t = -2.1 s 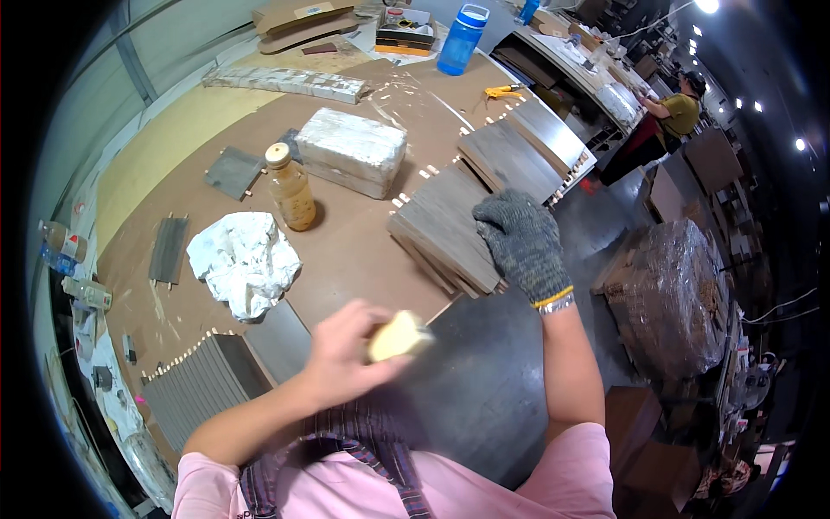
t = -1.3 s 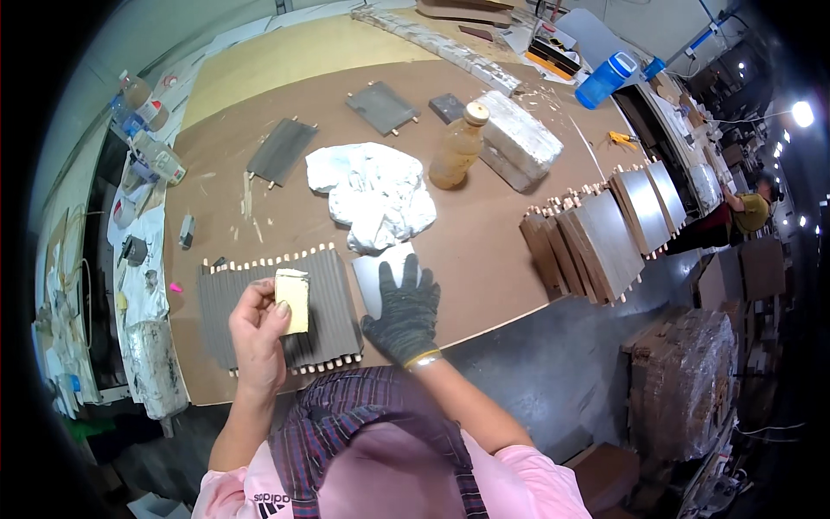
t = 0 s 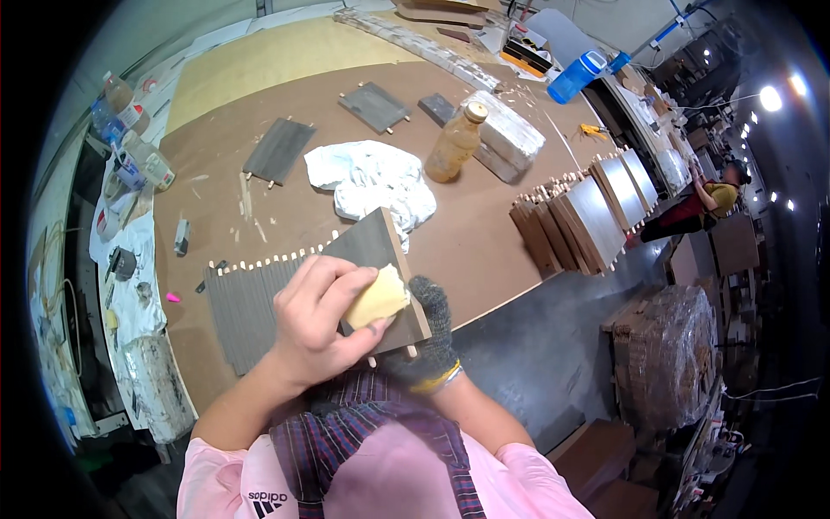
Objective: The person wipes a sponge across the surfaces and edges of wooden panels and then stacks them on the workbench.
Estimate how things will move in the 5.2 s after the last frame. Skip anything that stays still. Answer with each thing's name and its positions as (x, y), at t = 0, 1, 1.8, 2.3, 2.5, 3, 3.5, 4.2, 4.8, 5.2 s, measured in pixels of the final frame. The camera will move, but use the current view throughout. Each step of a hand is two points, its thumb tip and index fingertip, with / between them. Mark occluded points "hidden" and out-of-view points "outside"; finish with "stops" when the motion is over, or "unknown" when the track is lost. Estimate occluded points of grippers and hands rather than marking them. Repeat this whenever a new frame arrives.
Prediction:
yellow sanding sponge: (379, 298) (420, 343) (378, 329) (397, 334) (313, 309) (329, 307) (318, 299) (325, 288) (315, 302) (333, 329)
grey wooden panel with dowels: (373, 275) (393, 273) (423, 267) (416, 270) (432, 269) (358, 293) (347, 283) (351, 259) (386, 278) (380, 273)
left hand: (380, 317)/(373, 277) (405, 362)/(417, 321) (363, 348)/(372, 311) (375, 351)/(388, 321) (303, 328)/(302, 293) (315, 312)/(329, 289) (305, 305)/(316, 279) (309, 289)/(321, 269) (311, 318)/(312, 274) (327, 346)/(323, 308)
right hand: (388, 311)/(381, 286) (445, 272)/(381, 259) (483, 262)/(412, 233) (482, 266)/(411, 233) (495, 266)/(422, 231) (402, 278)/(409, 238) (440, 292)/(470, 251) (370, 304)/(407, 244) (420, 248)/(416, 231) (416, 243)/(414, 225)

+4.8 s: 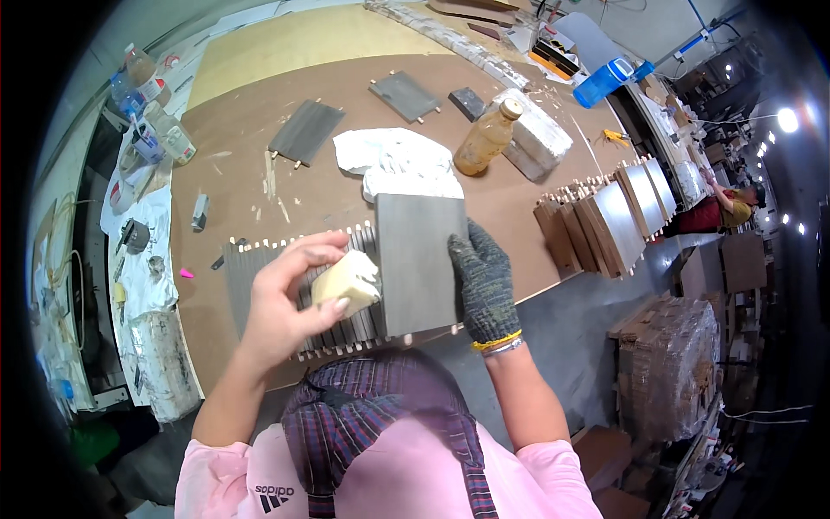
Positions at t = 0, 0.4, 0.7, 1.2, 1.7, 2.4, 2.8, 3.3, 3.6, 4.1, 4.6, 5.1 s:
yellow sanding sponge: (346, 284) (361, 314) (364, 317) (319, 218) (320, 249) (414, 258) (394, 249) (349, 250) (439, 336) (468, 340) (392, 219) (374, 242)
grey wooden panel with dowels: (421, 265) (418, 260) (417, 261) (408, 289) (398, 285) (436, 276) (440, 283) (490, 303) (464, 284) (453, 271) (440, 312) (419, 302)
left hand: (343, 300)/(344, 256) (352, 330)/(353, 291) (355, 335)/(357, 296) (318, 248)/(312, 204) (325, 266)/(303, 230) (422, 272)/(391, 233) (401, 260)/(370, 231) (351, 271)/(333, 237) (433, 356)/(439, 308) (461, 353)/(467, 307) (385, 219)/(388, 203) (369, 231)/(383, 231)
right hand: (453, 237)/(447, 221) (448, 232)/(446, 214) (447, 234)/(445, 216) (442, 257)/(440, 234) (430, 281)/(440, 267) (437, 289)/(458, 276) (449, 294)/(469, 281) (480, 283)/(451, 276) (454, 300)/(417, 293) (400, 336)/(397, 297) (399, 335)/(395, 304) (438, 301)/(406, 272)

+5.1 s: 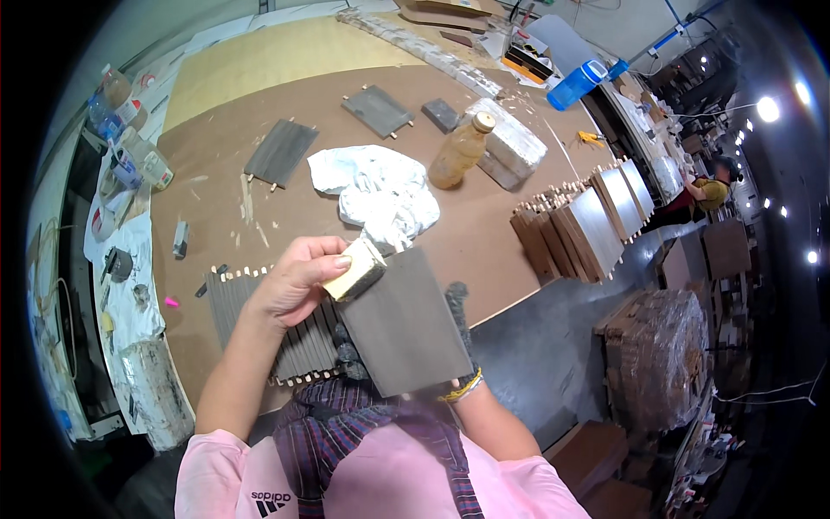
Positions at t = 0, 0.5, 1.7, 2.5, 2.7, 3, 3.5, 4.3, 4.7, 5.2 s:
yellow sanding sponge: (354, 269) (389, 277) (369, 266) (440, 358) (383, 317) (393, 328) (328, 316) (356, 273) (293, 289) (272, 309)
grey wooden panel with dowels: (402, 323) (427, 311) (452, 312) (456, 290) (467, 295) (464, 291) (437, 305) (433, 328) (491, 275) (500, 257)
left hand: (348, 259)/(362, 256) (393, 296)/(379, 251) (376, 283)/(360, 249) (409, 364)/(434, 337) (365, 333)/(384, 304) (363, 334)/(385, 306) (319, 340)/(325, 295) (343, 287)/(355, 243) (284, 309)/(278, 269) (266, 327)/(255, 291)
right hand: (420, 321)/(388, 293) (392, 340)/(392, 284) (499, 307)/(451, 267) (519, 277)/(451, 239) (527, 281)/(459, 241) (528, 278)/(458, 241) (466, 306)/(445, 269) (455, 330)/(442, 291) (498, 262)/(499, 244) (494, 250)/(500, 235)

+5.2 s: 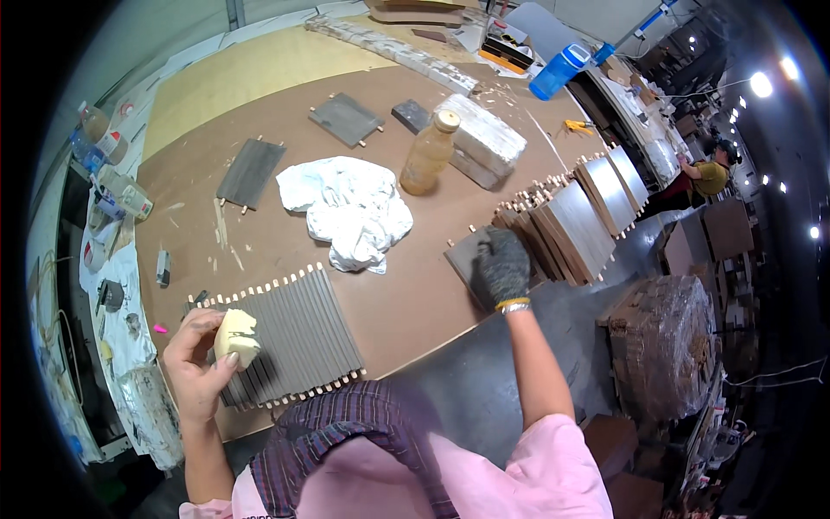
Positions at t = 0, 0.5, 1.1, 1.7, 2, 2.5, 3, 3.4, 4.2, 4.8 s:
yellow sanding sponge: (237, 339) (240, 350) (274, 356) (306, 314) (310, 325) (309, 334) (365, 353) (323, 295) (262, 328) (301, 390)
grey wooden panel with dowels: (344, 318) (347, 317) (350, 314) (371, 314) (381, 335) (359, 335) (359, 330) (354, 363) (365, 348) (389, 337)
left hand: (232, 358)/(221, 322) (238, 368)/(229, 330) (262, 365)/(272, 331) (294, 310)/(316, 292) (285, 322)/(318, 296) (305, 350)/(297, 311) (361, 367)/(359, 327) (327, 313)/(318, 276) (256, 342)/(252, 306) (302, 406)/(290, 366)
right hand: (474, 255)/(480, 237) (343, 324)/(345, 303) (349, 316)/(348, 294) (392, 324)/(386, 305) (434, 342)/(392, 308) (424, 292)/(349, 285) (384, 326)/(344, 306) (376, 335)/(339, 314) (394, 330)/(378, 298) (419, 318)/(403, 284)

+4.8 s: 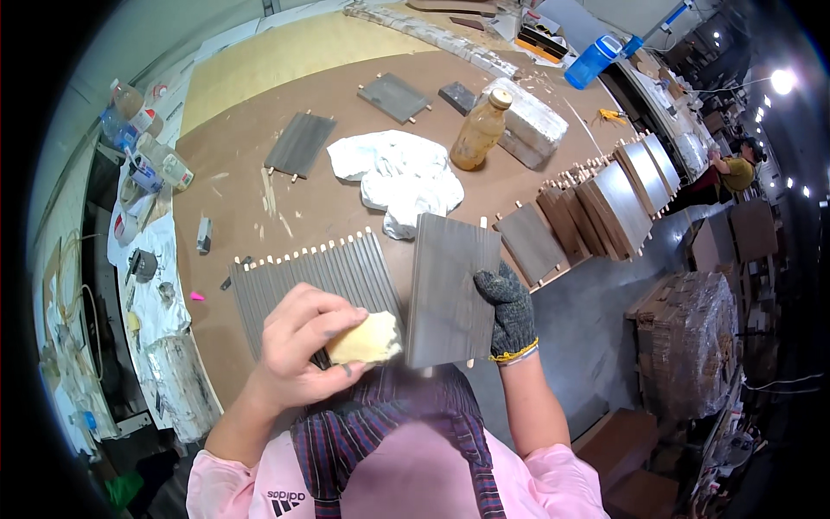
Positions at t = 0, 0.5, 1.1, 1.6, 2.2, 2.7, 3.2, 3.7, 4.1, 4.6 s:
yellow sanding sponge: (366, 340) (367, 288) (355, 229) (372, 353) (380, 323) (441, 358) (420, 335) (424, 296) (438, 272) (413, 250)
grey wooden panel with dowels: (453, 292) (442, 303) (437, 309) (462, 266) (454, 284) (436, 271) (450, 270) (456, 263) (460, 282) (453, 299)
left hand: (363, 359)/(357, 313) (371, 311)/(368, 267) (357, 250)/(355, 206) (365, 364)/(373, 327) (364, 333)/(377, 294) (417, 369)/(439, 340) (390, 342)/(409, 315) (425, 316)/(409, 269) (452, 297)/(439, 256) (407, 255)/(393, 221)
right hand: (480, 276)/(462, 246) (467, 283)/(448, 257) (458, 294)/(443, 264) (492, 260)/(489, 233) (506, 275)/(461, 234) (463, 282)/(453, 232) (474, 270)/(453, 227) (429, 311)/(443, 286) (428, 315)/(437, 297) (423, 327)/(441, 293)

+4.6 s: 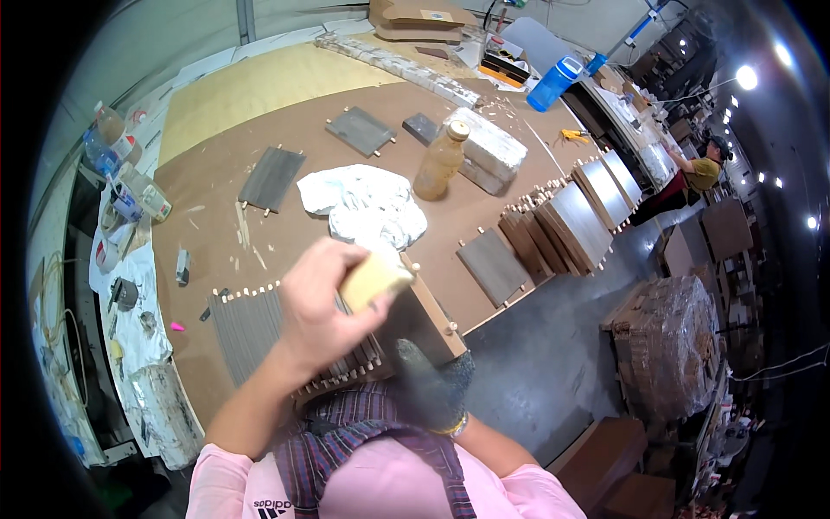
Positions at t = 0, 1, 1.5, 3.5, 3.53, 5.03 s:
yellow sanding sponge: (375, 280) (394, 306) (386, 302) (380, 280) (380, 284) (416, 360)
grey wooden panel with dowels: (418, 324) (407, 342) (419, 351) (428, 341) (429, 339) (443, 279)
left hand: (370, 285)/(355, 254) (378, 298)/(395, 284) (375, 292)/(390, 288) (378, 303)/(377, 263) (379, 304)/(378, 264) (408, 377)/(412, 345)
right hand: (392, 352)/(406, 319) (437, 299)/(399, 296) (470, 316)/(425, 306) (457, 311)/(437, 283) (458, 309)/(439, 281) (471, 272)/(474, 248)

